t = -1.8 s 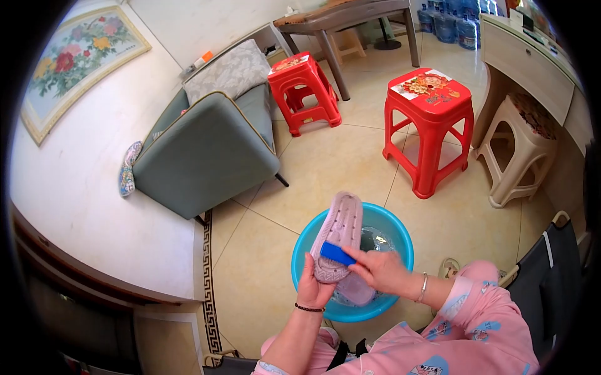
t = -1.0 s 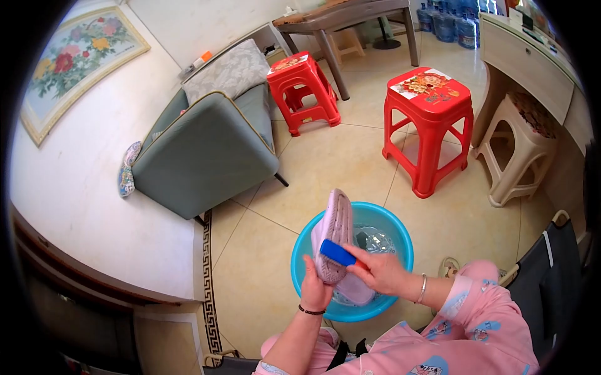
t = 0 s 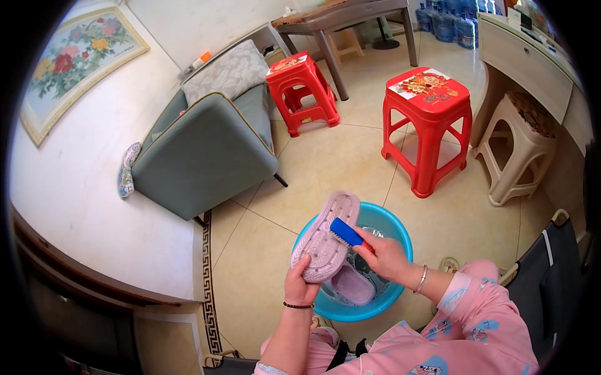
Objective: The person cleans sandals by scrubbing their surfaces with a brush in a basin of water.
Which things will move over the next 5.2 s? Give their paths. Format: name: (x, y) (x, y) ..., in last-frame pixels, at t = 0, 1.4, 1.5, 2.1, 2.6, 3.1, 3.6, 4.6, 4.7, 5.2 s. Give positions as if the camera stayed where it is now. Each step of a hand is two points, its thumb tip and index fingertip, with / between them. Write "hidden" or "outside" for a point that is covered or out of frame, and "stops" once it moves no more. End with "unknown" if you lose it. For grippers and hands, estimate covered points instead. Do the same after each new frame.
lilac slide sandal: (327, 237) (337, 233) (343, 230) (328, 258) (326, 256) (325, 252) (320, 255) (326, 249) (325, 247) (331, 249)
blue scrub brush with red handle: (350, 235) (372, 217) (382, 218) (352, 237) (349, 236) (345, 247) (346, 245) (357, 235) (354, 237) (350, 244)
left hand: (308, 255)/(313, 240) (310, 260)/(321, 246) (328, 268)/(336, 255) (329, 263)/(321, 247) (319, 268)/(316, 254) (327, 268)/(322, 252) (329, 268)/(324, 252) (306, 258)/(309, 243) (305, 257)/(311, 242) (304, 255)/(319, 242)
right hand: (354, 253)/(353, 231) (362, 236)/(364, 226) (363, 237)/(361, 233) (353, 265)/(347, 250) (353, 257)/(349, 233) (353, 258)/(347, 235) (353, 259)/(349, 239) (357, 248)/(359, 229) (355, 252)/(356, 231) (351, 257)/(351, 234)

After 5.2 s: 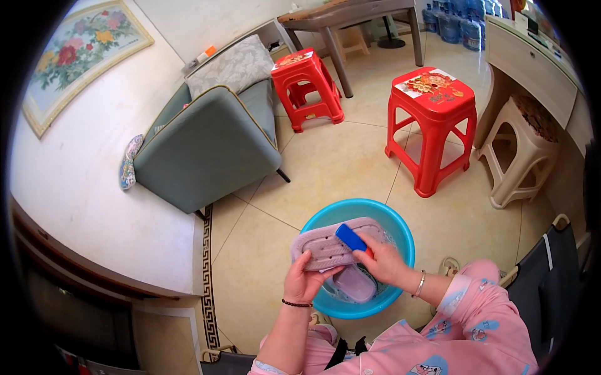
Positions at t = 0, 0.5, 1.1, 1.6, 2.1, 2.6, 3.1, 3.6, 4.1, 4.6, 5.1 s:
blue scrub brush with red handle: (354, 240) (356, 236) (353, 238) (358, 232) (356, 235) (358, 234) (353, 239) (351, 249) (361, 233) (353, 243) (345, 256)
left hand: (309, 251)/(323, 238) (299, 247)/(323, 236) (304, 247)/(330, 239) (323, 257)/(328, 243) (322, 271)/(325, 251) (318, 273)/(323, 253) (321, 276)/(330, 255) (334, 267)/(333, 251) (317, 254)/(323, 239) (305, 249)/(323, 237) (300, 250)/(320, 236)
right hand: (355, 253)/(355, 231) (358, 251)/(357, 230) (353, 255)/(353, 233) (360, 246)/(358, 234) (359, 249)/(358, 238) (360, 248)/(360, 238) (357, 254)/(356, 240) (353, 264)/(354, 241) (360, 246)/(363, 231) (353, 259)/(356, 242) (348, 268)/(350, 248)

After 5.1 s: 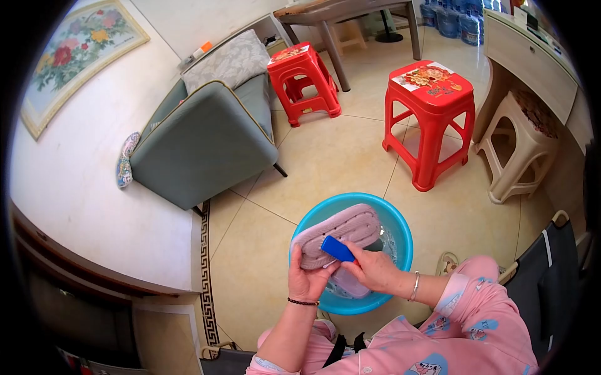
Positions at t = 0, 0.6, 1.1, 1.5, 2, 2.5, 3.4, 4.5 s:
blue scrub brush with red handle: (341, 251) (334, 262) (337, 259) (341, 248) (338, 258) (338, 254) (339, 253) (355, 229)
left hand: (295, 245)/(316, 231) (291, 245)/(319, 231) (299, 246)/(327, 233) (301, 245)/(328, 232) (291, 242)/(321, 230) (282, 243)/(313, 229) (304, 244)/(326, 234) (328, 262)/(327, 236)
right hand: (345, 264)/(347, 243) (339, 274)/(340, 251) (344, 272)/(343, 246) (345, 263)/(345, 241) (347, 271)/(344, 248) (344, 266)/(345, 244) (343, 268)/(343, 245) (357, 243)/(359, 223)

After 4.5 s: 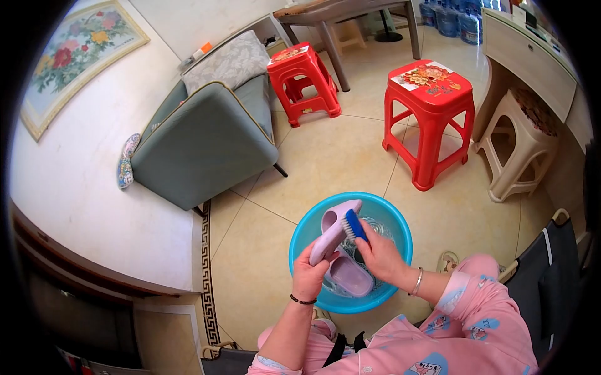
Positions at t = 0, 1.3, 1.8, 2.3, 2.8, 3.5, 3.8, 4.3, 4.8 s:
lilac slide sandal: (334, 230) (332, 232) (327, 233) (327, 233) (335, 230) (339, 232) (343, 235) (344, 238) (339, 236)
blue scrub brush with red handle: (355, 228) (361, 219) (354, 230) (337, 261) (358, 220) (354, 230) (344, 250) (344, 257) (360, 219)
left hand: (328, 261)/(327, 235) (316, 267)/(327, 247) (314, 264)/(321, 245) (331, 256)/(331, 236) (327, 261)/(328, 240) (322, 257)/(325, 231) (296, 246)/(328, 232) (311, 251)/(333, 240) (313, 254)/(334, 234)
right hand: (357, 242)/(359, 222) (362, 233)/(363, 215) (355, 246)/(354, 221) (346, 272)/(338, 247) (359, 234)/(361, 216) (355, 242)/(357, 219) (349, 261)/(340, 235) (347, 268)/(337, 243) (361, 230)/(363, 207)

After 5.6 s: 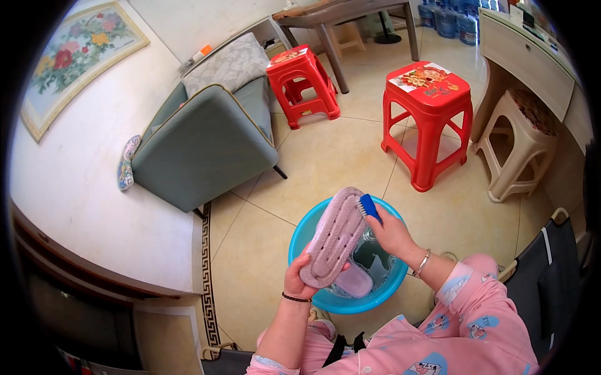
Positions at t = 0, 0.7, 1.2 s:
blue scrub brush with red handle: (369, 210) (370, 211) (357, 227)
right hand: (367, 218)/(370, 204) (366, 223)/(371, 205) (358, 239)/(359, 220)

